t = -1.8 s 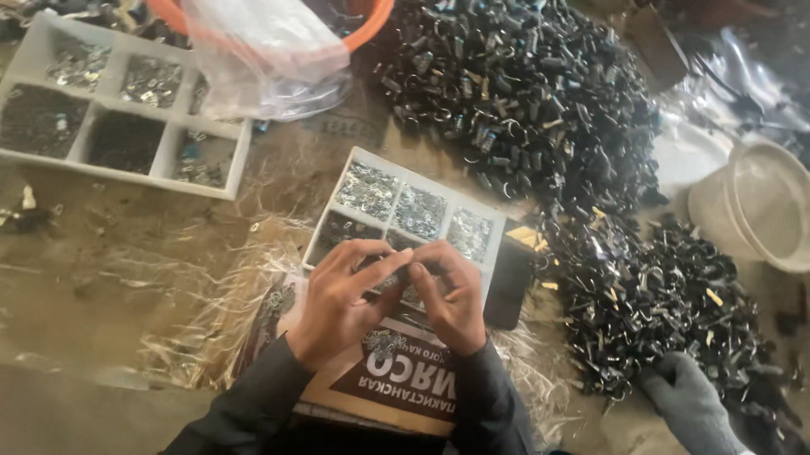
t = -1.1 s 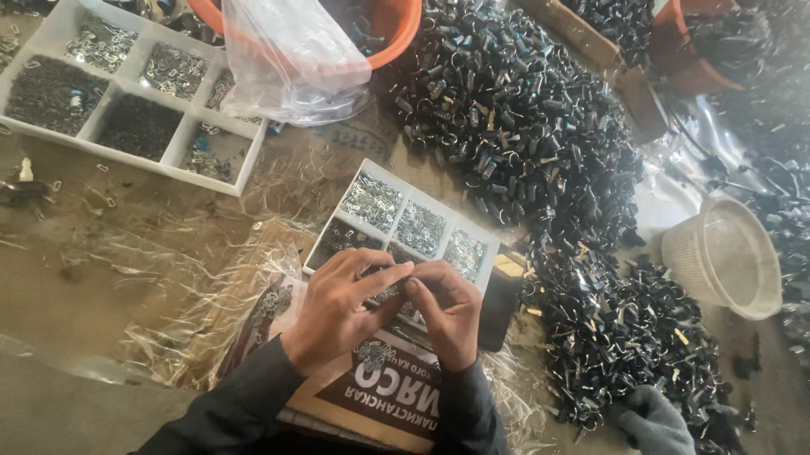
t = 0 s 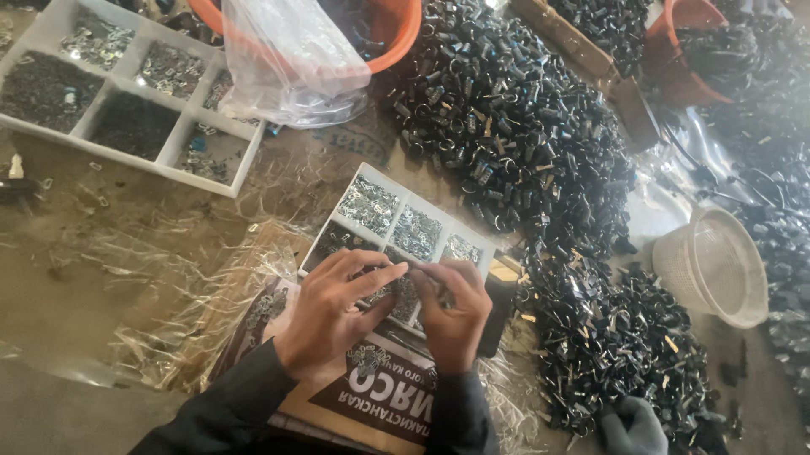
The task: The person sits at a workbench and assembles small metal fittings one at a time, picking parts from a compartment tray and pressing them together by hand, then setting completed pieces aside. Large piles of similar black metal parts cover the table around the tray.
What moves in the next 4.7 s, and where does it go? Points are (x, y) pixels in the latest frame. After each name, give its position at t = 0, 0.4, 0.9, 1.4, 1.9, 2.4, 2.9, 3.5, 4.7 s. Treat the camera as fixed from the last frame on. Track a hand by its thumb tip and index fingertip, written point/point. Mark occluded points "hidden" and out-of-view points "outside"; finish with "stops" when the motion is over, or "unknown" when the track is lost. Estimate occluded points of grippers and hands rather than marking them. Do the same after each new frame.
small lock cylinder with blue end: (400, 282) (399, 286) (401, 290) (397, 286) (398, 289) (391, 286) (396, 285) (396, 297) (366, 283)
left hand: (395, 299)/(403, 266) (398, 296)/(398, 268) (394, 302)/(402, 273) (393, 298)/(398, 270) (392, 301)/(399, 272) (384, 301)/(395, 268) (389, 303)/(397, 270) (393, 313)/(402, 277) (365, 300)/(358, 271)
right hand: (417, 276)/(421, 270) (410, 289)/(417, 278) (411, 288)/(420, 277) (422, 284)/(420, 281) (408, 296)/(407, 289) (395, 294)/(404, 286) (406, 293)/(405, 288) (425, 294)/(429, 283) (499, 402)/(504, 397)

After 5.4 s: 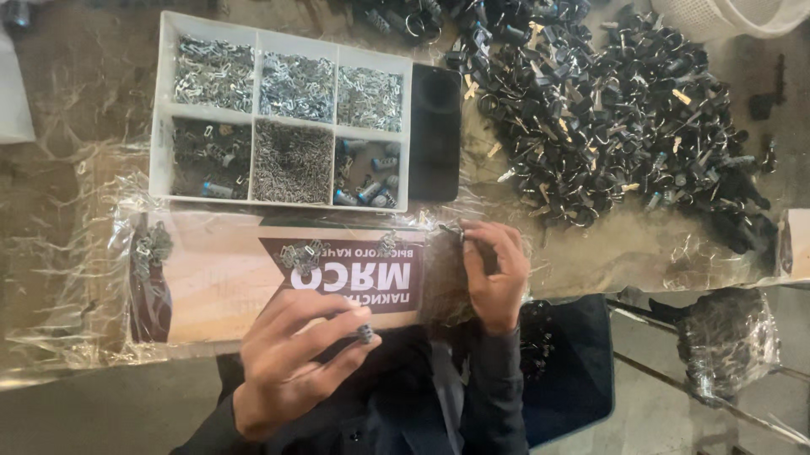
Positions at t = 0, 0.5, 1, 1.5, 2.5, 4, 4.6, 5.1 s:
small lock cylinder with blue end: (364, 330) (403, 340) (232, 329) (315, 331) (299, 344) (351, 369) (366, 359) (350, 355)
left hand: (374, 338)/(366, 322) (401, 356)/(401, 323) (252, 336)/(208, 317) (322, 343)/(302, 313) (314, 356)/(285, 327) (352, 388)/(346, 349) (362, 378)/(366, 342) (354, 370)/(352, 333)
right hand: (468, 244)/(469, 234) (448, 331)/(452, 306) (316, 335)/(335, 276) (334, 336)/(344, 278) (341, 339)/(354, 263) (366, 359)/(374, 356) (378, 352)/(383, 331) (365, 316)/(417, 251)

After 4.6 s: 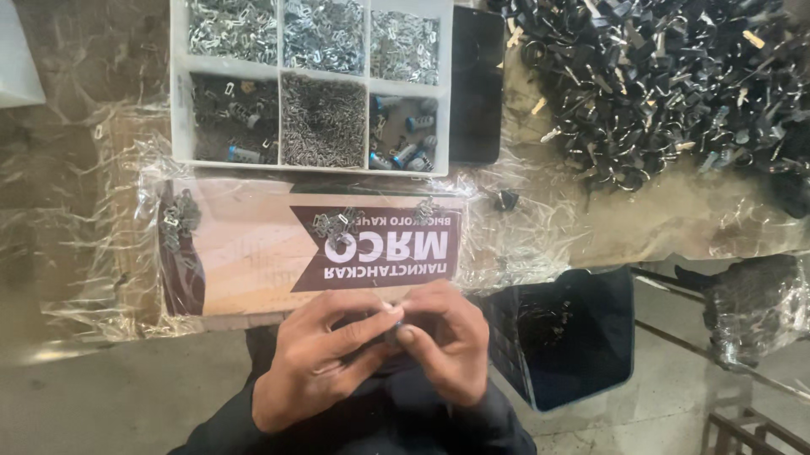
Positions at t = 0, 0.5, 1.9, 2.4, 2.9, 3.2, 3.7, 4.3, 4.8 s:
small lock cylinder with blue end: (396, 329) (380, 326) (386, 331) (380, 338) (328, 315) (365, 323) (383, 324) (389, 329) (376, 322)
left hand: (391, 348)/(397, 312) (384, 340)/(382, 303) (388, 346)/(389, 307) (383, 353)/(381, 320) (337, 329)/(318, 293) (372, 336)/(363, 303) (384, 344)/(373, 303) (391, 346)/(386, 310) (382, 339)/(371, 300)
right hand: (407, 322)/(412, 301) (391, 285)/(445, 217) (400, 329)/(402, 324) (396, 319)/(399, 299) (358, 303)/(375, 244) (414, 331)/(414, 323) (399, 320)/(407, 314) (425, 295)/(428, 271) (422, 305)/(434, 277)

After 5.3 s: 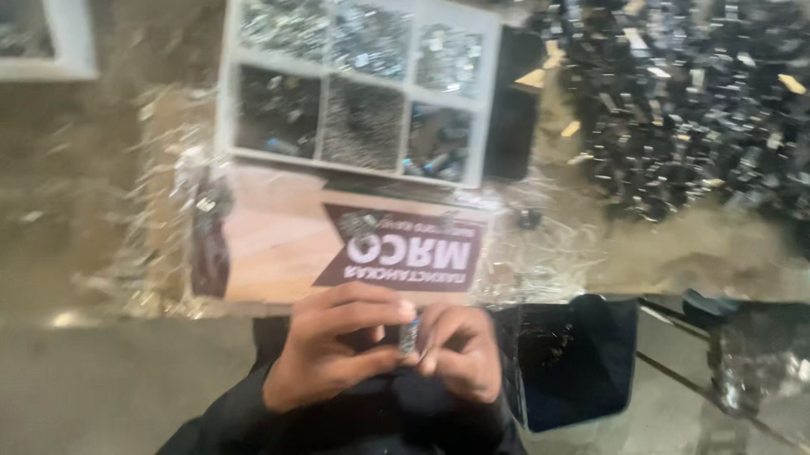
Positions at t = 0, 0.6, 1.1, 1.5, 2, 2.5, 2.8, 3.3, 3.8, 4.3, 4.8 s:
small lock cylinder with blue end: (409, 334) (397, 330) (403, 327) (208, 326) (269, 314) (346, 324) (355, 334) (353, 329) (220, 314) (264, 311) (313, 305)
left hand: (402, 355)/(404, 312) (393, 343)/(392, 308) (397, 344)/(394, 320) (234, 342)/(188, 316) (286, 330)/(251, 300) (354, 345)/(336, 306) (362, 347)/(340, 316) (358, 337)/(345, 310) (245, 324)/(196, 300) (285, 323)/(241, 294) (329, 320)/(301, 288)
right hand: (421, 350)/(426, 332) (410, 335)/(424, 331) (412, 348)/(419, 325) (294, 315)/(291, 288) (366, 300)/(344, 295) (401, 312)/(405, 310) (376, 322)/(384, 324) (378, 326)/(387, 308) (264, 257)/(259, 210) (316, 302)/(322, 248) (371, 310)/(369, 301)

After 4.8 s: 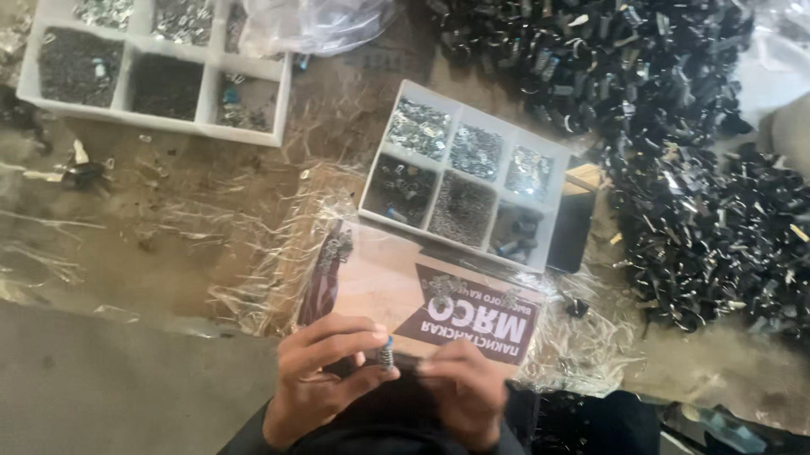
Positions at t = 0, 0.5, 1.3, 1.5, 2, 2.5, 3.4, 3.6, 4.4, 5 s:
small lock cylinder with blue end: (386, 354) (427, 379) (444, 388) (434, 358) (470, 365) (463, 377) hidden hidden hidden hidden
key with black plastic head: (577, 308) (577, 308) (577, 308) (577, 308) (504, 371) (505, 385) hidden hidden hidden hidden
left hand: (394, 371)/(383, 336) (429, 396)/(423, 355) (421, 390)/(439, 369) (419, 366)/(431, 348) (456, 376)/(471, 355) (450, 385)/(464, 366) outside outside outside (369, 248)/(369, 237)
right hand: (422, 370)/(423, 362) (441, 382)/(457, 377) (454, 390)/(466, 374) (562, 328)/(589, 319) (496, 382)/(498, 361) (492, 391)/(492, 368) (553, 290)/(558, 254) (582, 274)/(596, 256) (584, 156)/(605, 144) (599, 307)/(602, 297)

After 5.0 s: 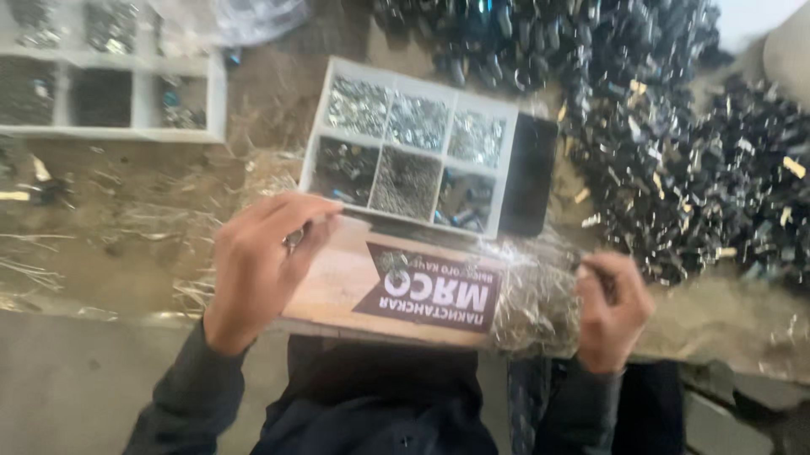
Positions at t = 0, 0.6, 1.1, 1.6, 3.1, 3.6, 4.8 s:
black-headed keys on a ring: (573, 262) (541, 247) (546, 247) stops
left hand: (326, 231)/(325, 221) (449, 182)/(452, 182) (453, 182)/(454, 180) (475, 212)/(471, 197) (408, 214)/(402, 175) (409, 220)/(413, 183) (412, 227)/(410, 186)
right hand: (584, 268)/(587, 258) (539, 261)/(549, 247) (537, 265)/(551, 250) (484, 265)/(494, 249) (424, 201)/(424, 198) (426, 208)/(426, 200) (431, 214)/(432, 204)

